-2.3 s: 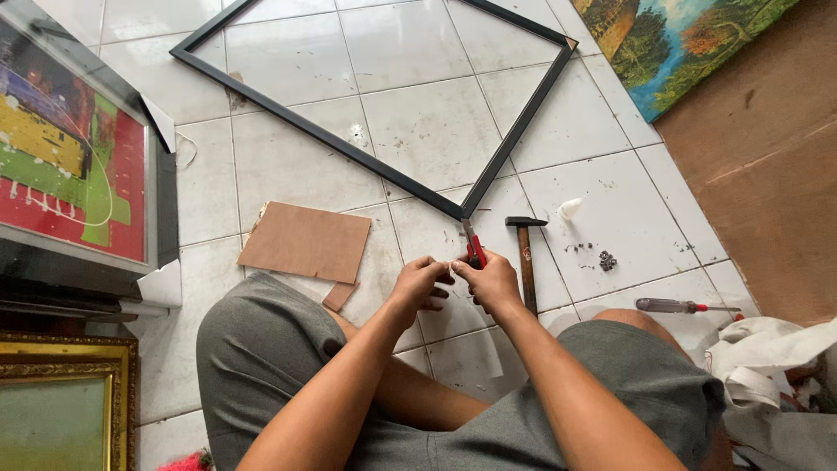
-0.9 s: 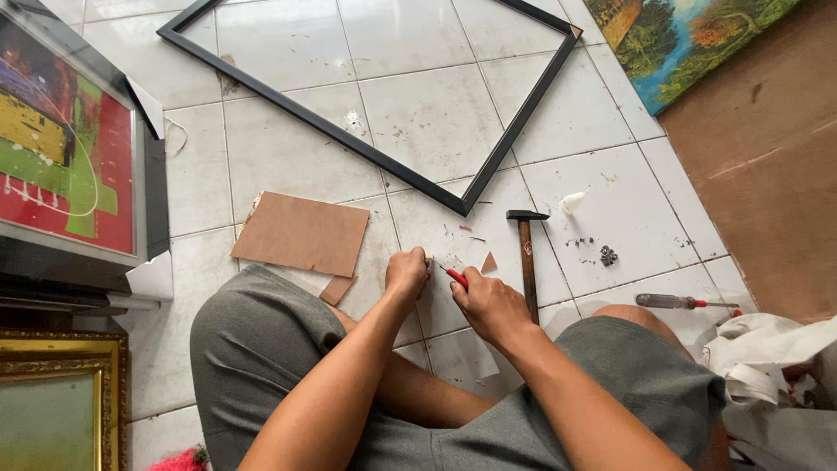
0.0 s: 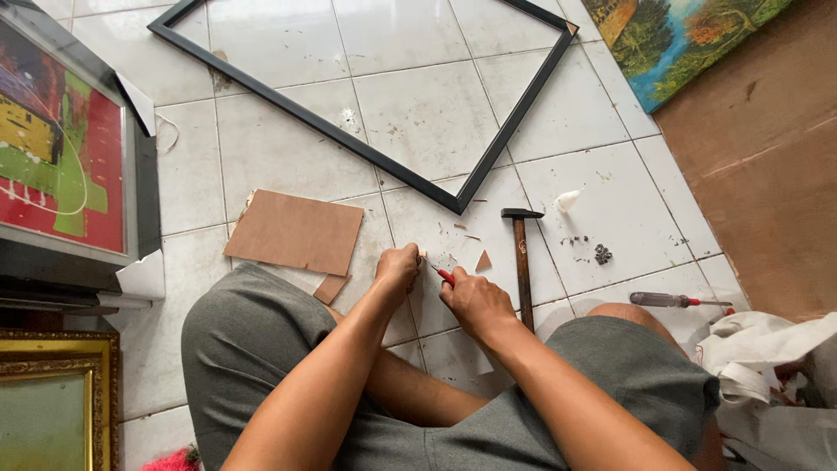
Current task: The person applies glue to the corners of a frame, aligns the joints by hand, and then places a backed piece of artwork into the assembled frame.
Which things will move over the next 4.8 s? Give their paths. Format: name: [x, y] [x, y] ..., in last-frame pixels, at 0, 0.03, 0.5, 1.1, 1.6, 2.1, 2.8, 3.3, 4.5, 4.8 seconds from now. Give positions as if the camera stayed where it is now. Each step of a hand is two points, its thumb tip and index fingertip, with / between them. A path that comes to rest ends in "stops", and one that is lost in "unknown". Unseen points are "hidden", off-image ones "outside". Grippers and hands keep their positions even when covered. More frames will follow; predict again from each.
red utility knife: [446, 276] [446, 276] [450, 276] [450, 271] [475, 253] [466, 256] [450, 277] [448, 279] [438, 269] [459, 273]
small plywood triangle: [422, 255] [423, 255] [423, 256] [424, 254] [447, 251] [427, 257] [414, 259] stops
left hand: [417, 249]/[420, 264] [417, 249]/[420, 264] [420, 250]/[426, 268] [418, 249]/[422, 266] [446, 251]/[451, 259] [429, 260]/[428, 262] [411, 253]/[416, 259] stops
right hand: [447, 284]/[459, 288] [447, 283]/[459, 287] [450, 283]/[462, 289] [449, 278]/[460, 288] [451, 259]/[452, 256] [452, 259]/[458, 266] [443, 283]/[453, 289] [443, 286]/[454, 289] [438, 276]/[451, 281] [457, 282]/[470, 286]

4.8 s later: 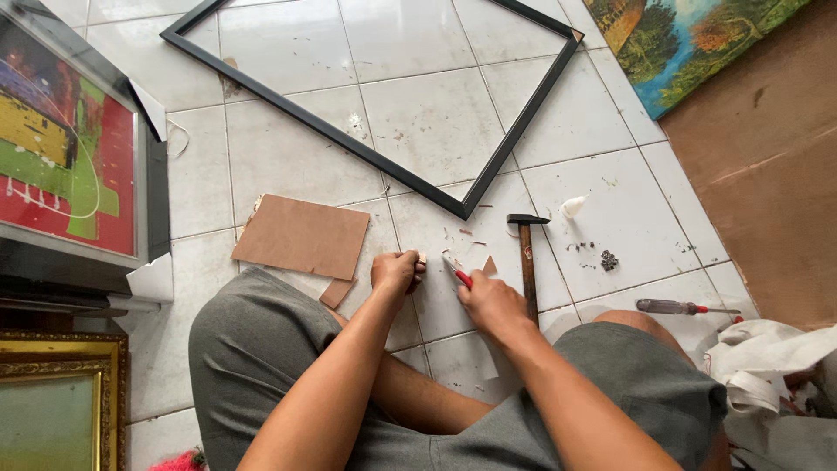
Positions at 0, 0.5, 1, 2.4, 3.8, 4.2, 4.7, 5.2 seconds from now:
red utility knife: [463, 277] [478, 308] [478, 308] [491, 228] [478, 219] [485, 211] [480, 220] [476, 225]
small plywood triangle: [421, 259] [465, 224] [469, 204] [449, 212] stops
left hand: [416, 256]/[422, 263] [464, 227]/[460, 238] [450, 192]/[444, 188] [439, 202]/[441, 187] [439, 200]/[434, 185] stops
right hand: [461, 287]/[473, 291] [466, 232]/[462, 228] [471, 207]/[471, 218] [479, 243]/[484, 232] [476, 220]/[484, 243] [480, 212]/[491, 236] [474, 221]/[486, 244] [472, 224]/[483, 246]

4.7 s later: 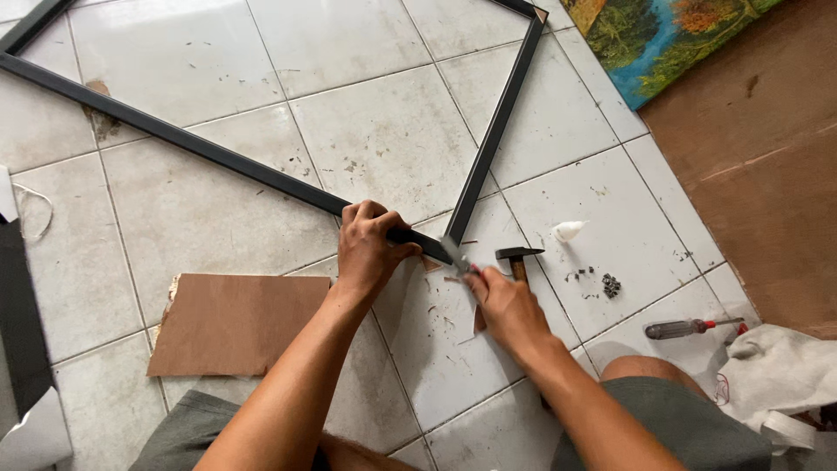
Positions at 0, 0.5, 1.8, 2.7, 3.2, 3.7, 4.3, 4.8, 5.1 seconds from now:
red utility knife: [469, 270] [466, 279] [456, 337] stops
small white glue bottle: [566, 230] [566, 230] [566, 230] [485, 261] [473, 264] [472, 261] [476, 264] [470, 259] [463, 262]
small plywood triangle: [430, 264] [430, 264] hidden [439, 280] [424, 270] [427, 269] [427, 269] [427, 266] [416, 228]
left hand: [415, 250]/[406, 231] [415, 252]/[405, 232] [427, 279]/[424, 267] [432, 284]/[425, 279] [417, 276]/[409, 270] [416, 273]/[411, 272] [419, 271]/[410, 269] [421, 269]/[411, 267] [409, 237]/[401, 233]
right hand: [464, 276]/[479, 296] [463, 282]/[477, 302] [471, 258]/[476, 263] [477, 265]/[477, 261] [464, 264]/[465, 268] [461, 261]/[463, 268] [465, 259]/[469, 272] [454, 261]/[459, 275] [451, 261]/[457, 275]

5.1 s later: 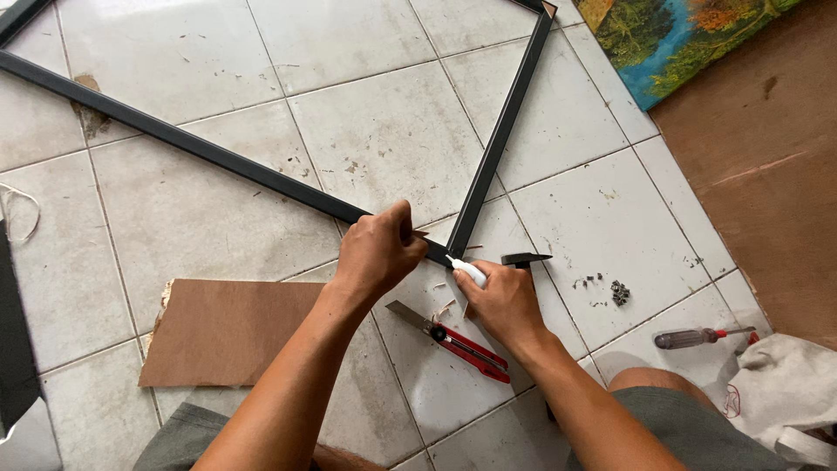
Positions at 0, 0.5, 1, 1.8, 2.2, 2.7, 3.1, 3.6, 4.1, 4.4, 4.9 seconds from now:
small white glue bottle: [468, 271] [462, 271] [522, 240] [564, 235] stops
small plywood triangle: [420, 234] [410, 217] [433, 229] [452, 250] [452, 251] [458, 250] [453, 255] stops
left hand: [412, 243]/[404, 239] [409, 231]/[404, 225] [432, 238]/[431, 227] [440, 252]/[449, 243] [438, 252]/[448, 244] [436, 239]/[442, 226] [432, 254]/[437, 249] [434, 258]/[436, 253] [434, 256]/[436, 252] [434, 253]/[437, 247] [429, 262]/[442, 271]
right hand: [456, 269]/[461, 283] [452, 270]/[458, 284] [511, 236]/[519, 241] [473, 262]/[480, 237] [452, 264]/[467, 236] [460, 260]/[472, 237] [455, 263]/[466, 235] [455, 265]/[464, 236] [455, 265]/[463, 237] [466, 261]/[466, 245] [465, 273]/[451, 265]

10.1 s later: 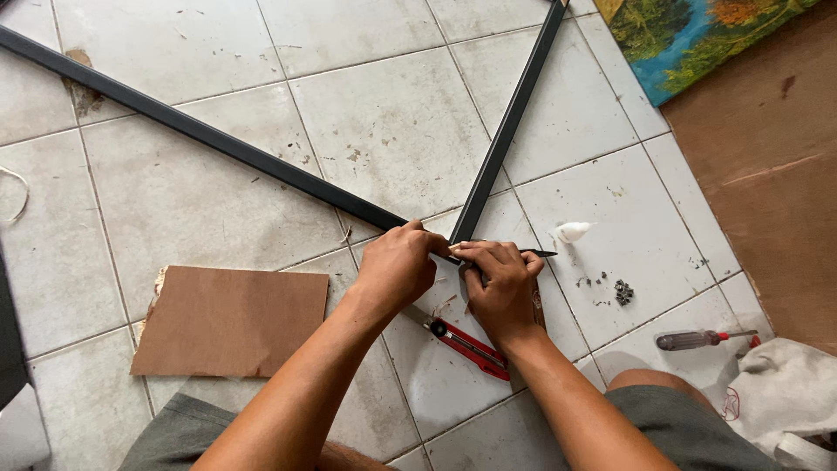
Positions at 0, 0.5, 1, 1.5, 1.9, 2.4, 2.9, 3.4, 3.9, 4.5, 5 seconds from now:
black picture frame: [299, 71] [299, 71] [299, 71] [299, 71] [294, 53] [260, 33] outside outside [267, 23] [312, 54] [323, 73]
small plywood triangle: hidden hidden [472, 301] [472, 301] [472, 301] [472, 301] [472, 301] [472, 301] [472, 301] [472, 301] [481, 318]
left hand: [422, 261]/[445, 259] [414, 257]/[448, 251] [422, 252]/[437, 252] [423, 254]/[439, 248] [334, 155]/[334, 134] [316, 155]/[307, 134] [327, 158]/[313, 135] [324, 158]/[312, 138] [340, 175]/[284, 138] [446, 262]/[429, 221] [447, 320]/[440, 299]
right hand: [465, 264]/[451, 256] [468, 262]/[450, 249] [479, 254]/[466, 233] [476, 205]/[470, 179] [368, 225]/[372, 200] [327, 195]/[314, 201] [413, 126]/[394, 100] [328, 155]/[314, 118] [350, 154]/[343, 121] [485, 315]/[471, 274] [483, 329]/[483, 315]

